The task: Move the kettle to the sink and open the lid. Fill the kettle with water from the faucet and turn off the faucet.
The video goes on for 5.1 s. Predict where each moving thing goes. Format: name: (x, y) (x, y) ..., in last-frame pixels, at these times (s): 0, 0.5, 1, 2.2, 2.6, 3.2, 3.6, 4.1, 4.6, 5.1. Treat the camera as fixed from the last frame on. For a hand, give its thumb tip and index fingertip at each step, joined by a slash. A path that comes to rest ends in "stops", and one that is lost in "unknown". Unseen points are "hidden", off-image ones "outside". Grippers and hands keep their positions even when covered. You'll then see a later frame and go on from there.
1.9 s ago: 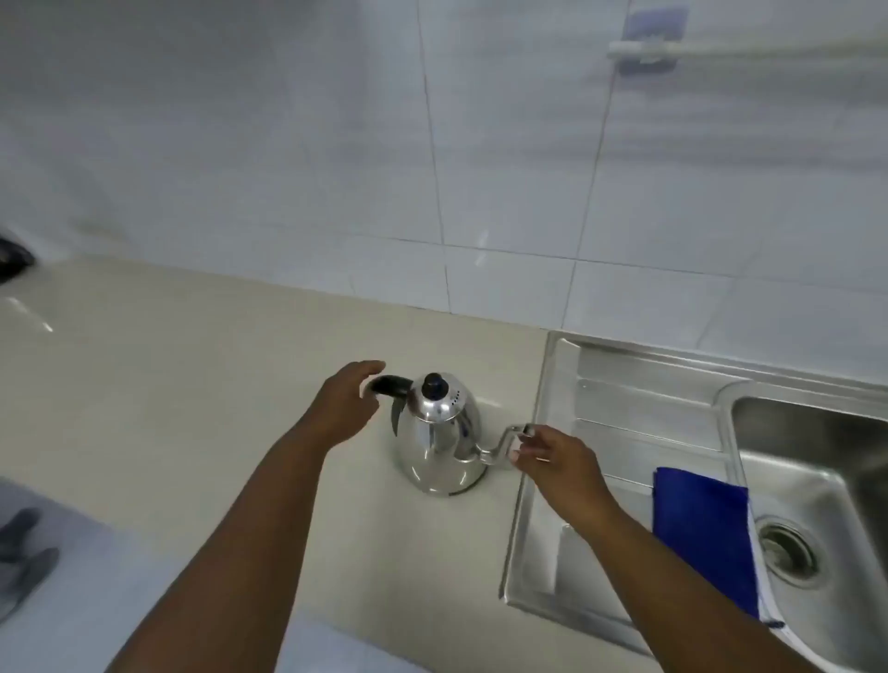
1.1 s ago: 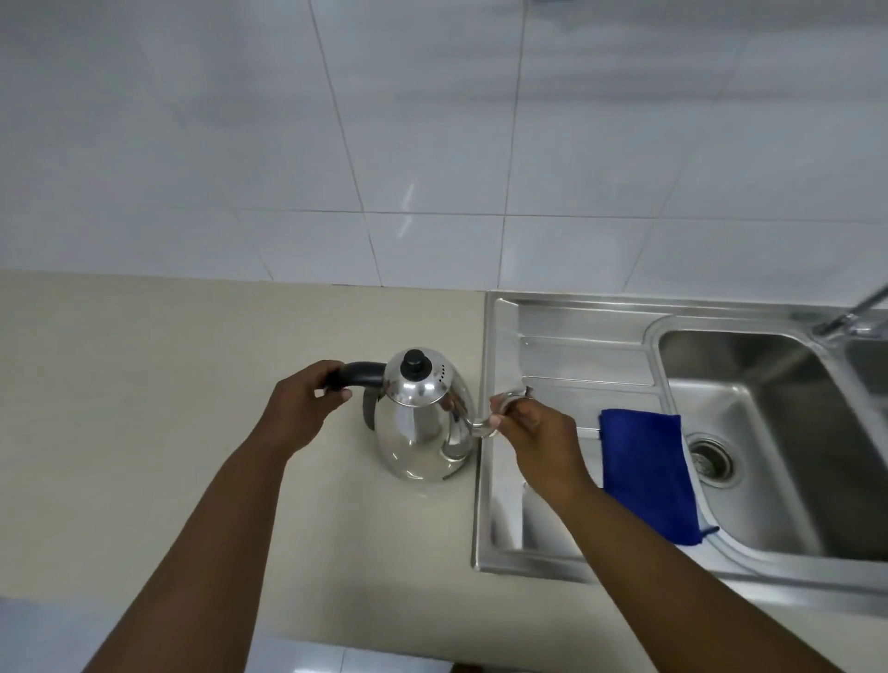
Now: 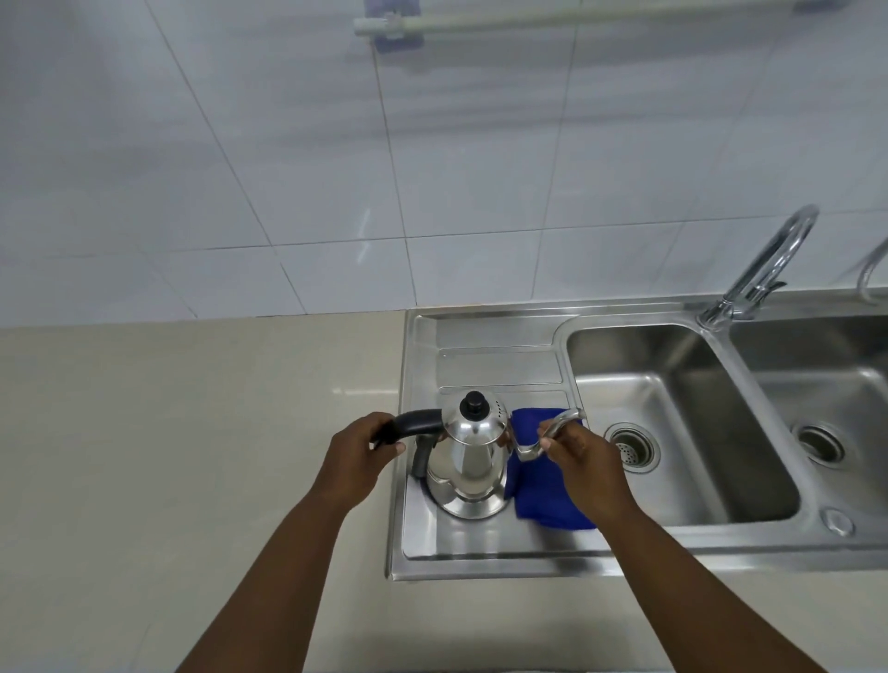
steel gooseneck kettle: (469, 463) (479, 471) (476, 459) (472, 455) (540, 421) (718, 389) (709, 357) (705, 353) stops
steel kettle lid with black knob: (475, 415) (489, 415) (465, 403) hidden (329, 493) stops
left hand: (401, 448)/(402, 431) (494, 405)/(487, 387) (451, 383)/(458, 374) (399, 453)/(400, 419) (469, 412)/(474, 390) (658, 368)/(657, 359) (655, 344)/(654, 335) (653, 341)/(648, 331) stops
right hand: (543, 443)/(538, 435) (550, 443)/(545, 437) (552, 442)/(550, 440) (544, 436)/(542, 435) (619, 403)/(616, 401) (791, 387)/(787, 368) (804, 306)/(798, 280) (798, 323)/(779, 298) (790, 336)/(781, 316) (767, 335)/(763, 330)

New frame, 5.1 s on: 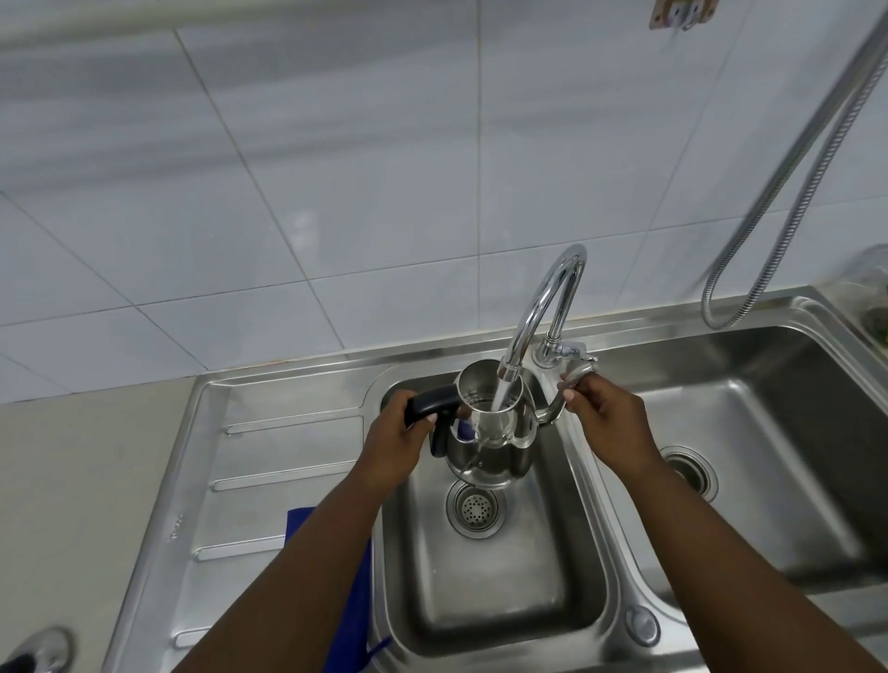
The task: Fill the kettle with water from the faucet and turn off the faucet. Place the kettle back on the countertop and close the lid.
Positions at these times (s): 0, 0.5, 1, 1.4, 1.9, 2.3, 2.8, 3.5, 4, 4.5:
steel gooseneck kettle: (490, 426) (486, 427) (487, 428) (485, 428) (483, 423) (450, 457) (255, 555) (143, 624) (157, 617) (187, 598)
chrome faucet lever: (576, 350) (576, 350) (576, 350) (579, 349) (581, 331) stops
left hand: (429, 415)/(427, 402) (427, 415)/(424, 402) (426, 417)/(423, 401) (424, 419)/(423, 405) (420, 416)/(418, 401) (378, 441)/(378, 427) (165, 546)/(165, 527) (65, 601)/(70, 581) (76, 605)/(74, 585) outside/(17, 650)
right hand: (566, 396)/(561, 390) (564, 397)/(559, 392) (585, 393)/(574, 375) (585, 413)/(596, 347) (579, 390)/(571, 353) (530, 435)/(519, 418) (362, 528)/(351, 518) (256, 591)/(231, 585) (266, 587)/(267, 570) (268, 584)/(271, 566)

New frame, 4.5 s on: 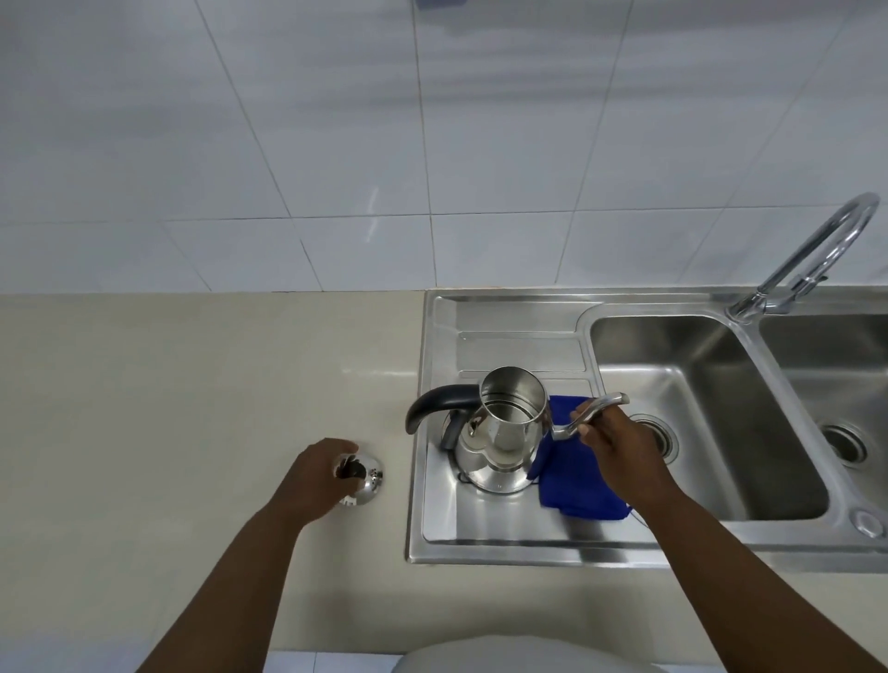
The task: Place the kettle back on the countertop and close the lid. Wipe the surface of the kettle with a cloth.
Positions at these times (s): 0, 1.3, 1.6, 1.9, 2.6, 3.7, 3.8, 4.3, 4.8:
steel gooseneck kettle: (502, 433) (505, 442) (505, 441) (504, 442) (506, 450) (526, 449) (525, 451) (525, 457) (531, 442)
steel kettle lid with black knob: (358, 476) (517, 395) (516, 393) (514, 396) (509, 405) (512, 410) (513, 409) (517, 407) (521, 405)
blue cloth: (579, 468) (579, 468) (579, 468) (579, 468) (579, 468) (538, 413) (533, 395) (541, 398) (536, 406)
left hand: (359, 490)/(360, 454) (527, 391)/(519, 368) (527, 387)/(521, 365) (524, 390)/(516, 366) (525, 402)/(530, 384) (528, 391)/(533, 380) (523, 386)/(535, 385) (522, 384)/(545, 376) (524, 385)/(542, 374)
right hand: (582, 427)/(578, 417) (582, 426)/(577, 416) (582, 426)/(575, 415) (582, 427)/(575, 415) (564, 395)/(552, 385) (556, 413)/(549, 375) (549, 418)/(544, 375) (554, 427)/(545, 383) (568, 405)/(551, 372)

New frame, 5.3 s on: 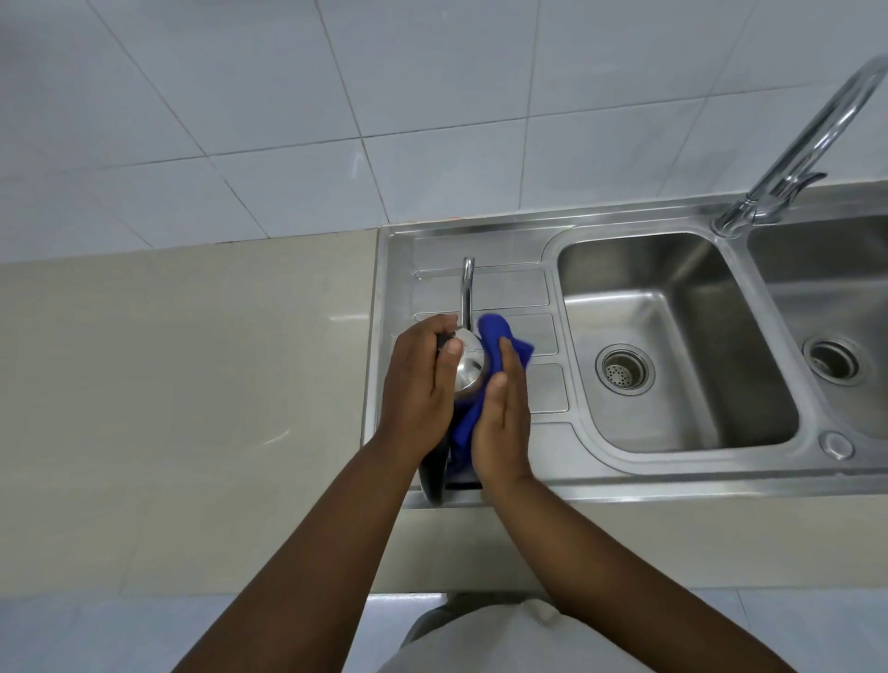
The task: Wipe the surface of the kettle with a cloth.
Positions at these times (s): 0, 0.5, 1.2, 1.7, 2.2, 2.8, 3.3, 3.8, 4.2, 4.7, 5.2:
steel gooseneck kettle: (462, 391) (459, 398) (457, 402) (453, 397) (459, 393) (459, 401) (455, 409) (458, 410) (456, 410) (448, 413) (439, 426)
steel kettle lid with black knob: (463, 359) (464, 353) (451, 346) (449, 339) (450, 341) (454, 352) (448, 358) (445, 364) (441, 364) (444, 354) (446, 356)
blue cloth: (490, 372) (494, 374) (470, 354) (475, 379) (477, 377) (500, 378) (491, 381) (487, 372) (484, 361) (473, 374) (478, 395)
left hand: (451, 340)/(458, 320) (487, 362)/(474, 296) (472, 341)/(440, 290) (467, 329)/(432, 280) (477, 323)/(419, 277) (485, 338)/(420, 280) (489, 364)/(444, 289) (482, 372)/(447, 290) (482, 358)/(447, 294) (485, 359)/(444, 293) (482, 354)/(457, 299)
right hand: (501, 368)/(503, 335) (514, 362)/(504, 330) (482, 350)/(468, 313) (482, 398)/(491, 342) (484, 373)/(492, 326) (504, 316)/(466, 325) (492, 346)/(468, 331) (483, 355)/(465, 339) (498, 383)/(472, 336) (494, 304)/(441, 313) (462, 286)/(427, 329)

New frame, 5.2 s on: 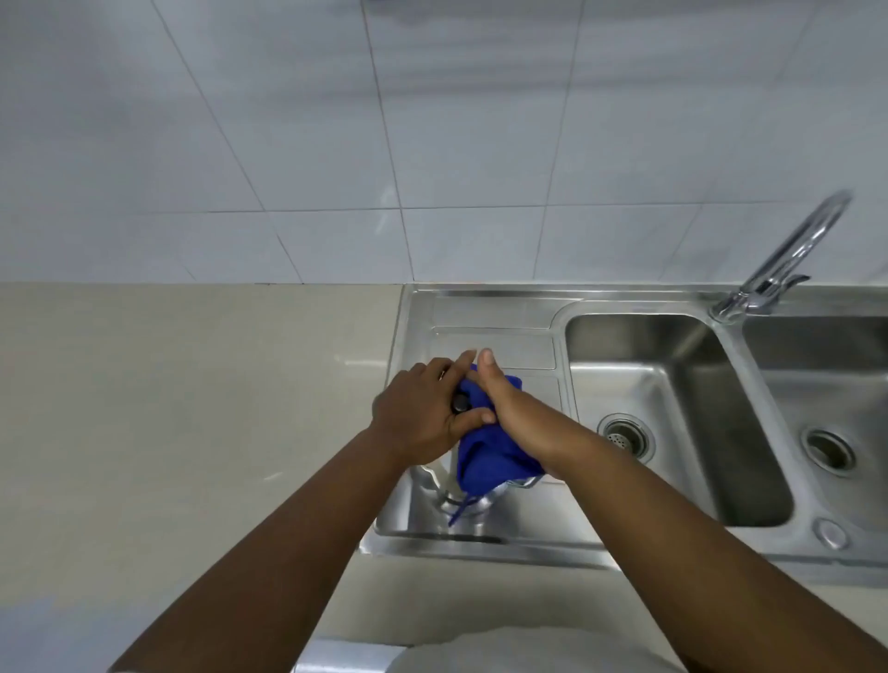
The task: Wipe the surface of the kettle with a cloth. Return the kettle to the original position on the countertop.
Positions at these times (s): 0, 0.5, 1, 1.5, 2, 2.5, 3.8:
steel gooseneck kettle: (450, 472) (441, 466) (434, 458) (453, 453) (456, 450) (453, 449) (258, 429)
steel kettle lid with black knob: (461, 407) (460, 412) (457, 408) (456, 401) (459, 401) (459, 406) (249, 383)
blue cloth: (490, 444) (478, 447) (471, 441) (524, 481) (542, 469) (530, 470) (530, 470)
left hand: (495, 408)/(474, 357) (478, 413)/(489, 359) (474, 407)/(481, 360) (470, 399)/(474, 353) (474, 400)/(484, 355) (396, 447)/(392, 400) (188, 415)/(193, 392)
right hand: (483, 346)/(446, 381) (498, 393)/(478, 374) (475, 445)/(506, 401) (518, 550)/(524, 469) (516, 489)/(526, 447) (537, 431)/(528, 410) (328, 410)/(320, 399)

